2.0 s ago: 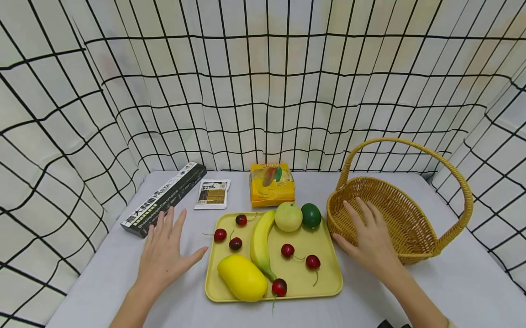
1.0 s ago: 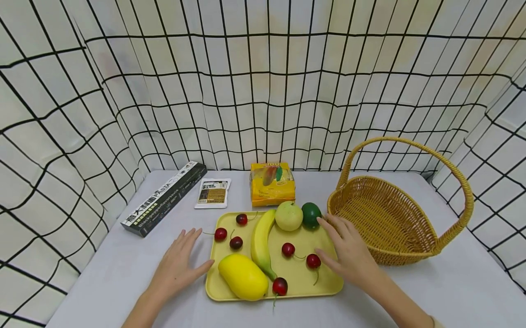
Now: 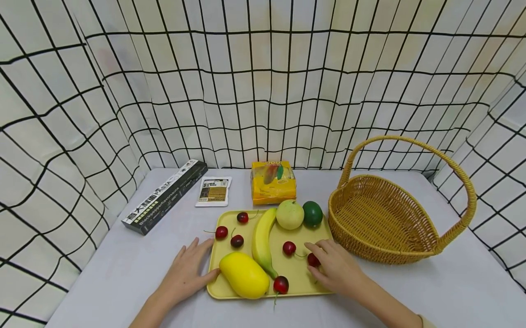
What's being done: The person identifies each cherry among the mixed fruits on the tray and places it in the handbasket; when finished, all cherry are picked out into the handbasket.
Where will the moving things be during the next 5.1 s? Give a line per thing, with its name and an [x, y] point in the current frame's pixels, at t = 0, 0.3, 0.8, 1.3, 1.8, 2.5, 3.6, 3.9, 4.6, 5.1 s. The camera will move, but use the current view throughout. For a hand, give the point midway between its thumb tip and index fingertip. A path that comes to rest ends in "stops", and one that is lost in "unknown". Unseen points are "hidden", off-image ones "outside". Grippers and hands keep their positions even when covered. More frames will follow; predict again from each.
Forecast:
dark red cherry: [313, 260] [313, 260] [314, 261] [314, 261] [313, 260] [317, 246] [354, 217] [357, 216] [358, 223] [358, 223]
right hand: [296, 255] [296, 258] [300, 262] [300, 260] [299, 258] [302, 245] [340, 215] [342, 215] [342, 224] [341, 222]

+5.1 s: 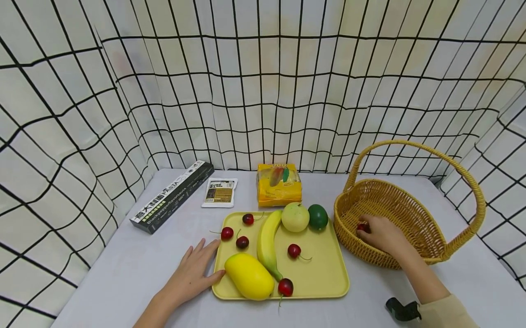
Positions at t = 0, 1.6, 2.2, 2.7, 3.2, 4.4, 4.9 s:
right hand: [347, 226] [331, 211] [308, 223] [293, 234] [282, 245] [280, 253] [281, 253]

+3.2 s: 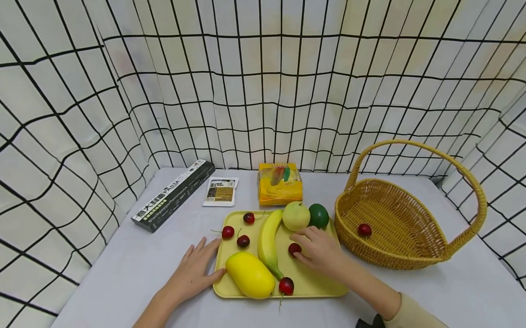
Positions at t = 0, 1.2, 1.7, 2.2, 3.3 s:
dark red cherry: [294, 250] [295, 252] [294, 252] [294, 251] [306, 235]
right hand: [282, 244] [281, 252] [282, 252] [282, 252] [293, 235]

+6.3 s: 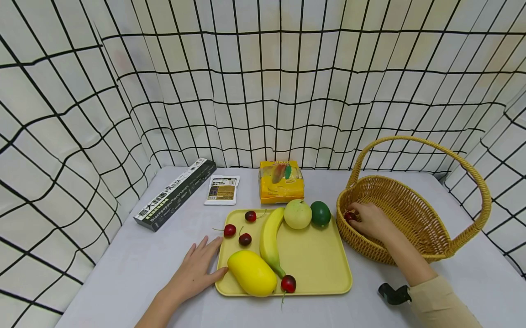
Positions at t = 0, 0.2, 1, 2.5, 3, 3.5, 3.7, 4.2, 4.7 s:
right hand: [338, 215] [338, 216] [338, 213] [310, 222] [296, 238] [280, 262] [278, 274] [276, 289] [276, 290]

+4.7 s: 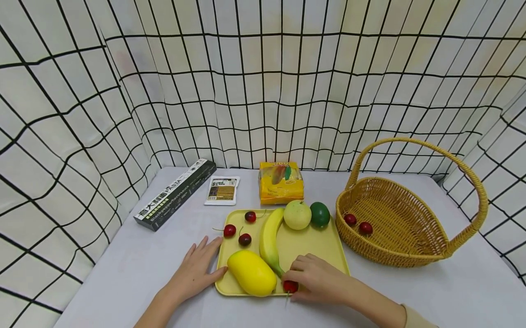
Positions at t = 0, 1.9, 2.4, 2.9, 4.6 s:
red cherry with green stem: [290, 285] [307, 255] [329, 240] [350, 231] [356, 224]
right hand: [276, 290] [292, 257] [312, 242] [336, 234] [342, 224]

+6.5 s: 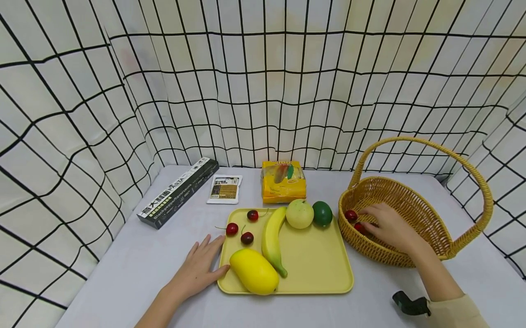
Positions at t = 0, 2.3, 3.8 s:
right hand: [349, 218] [273, 228] [241, 233]

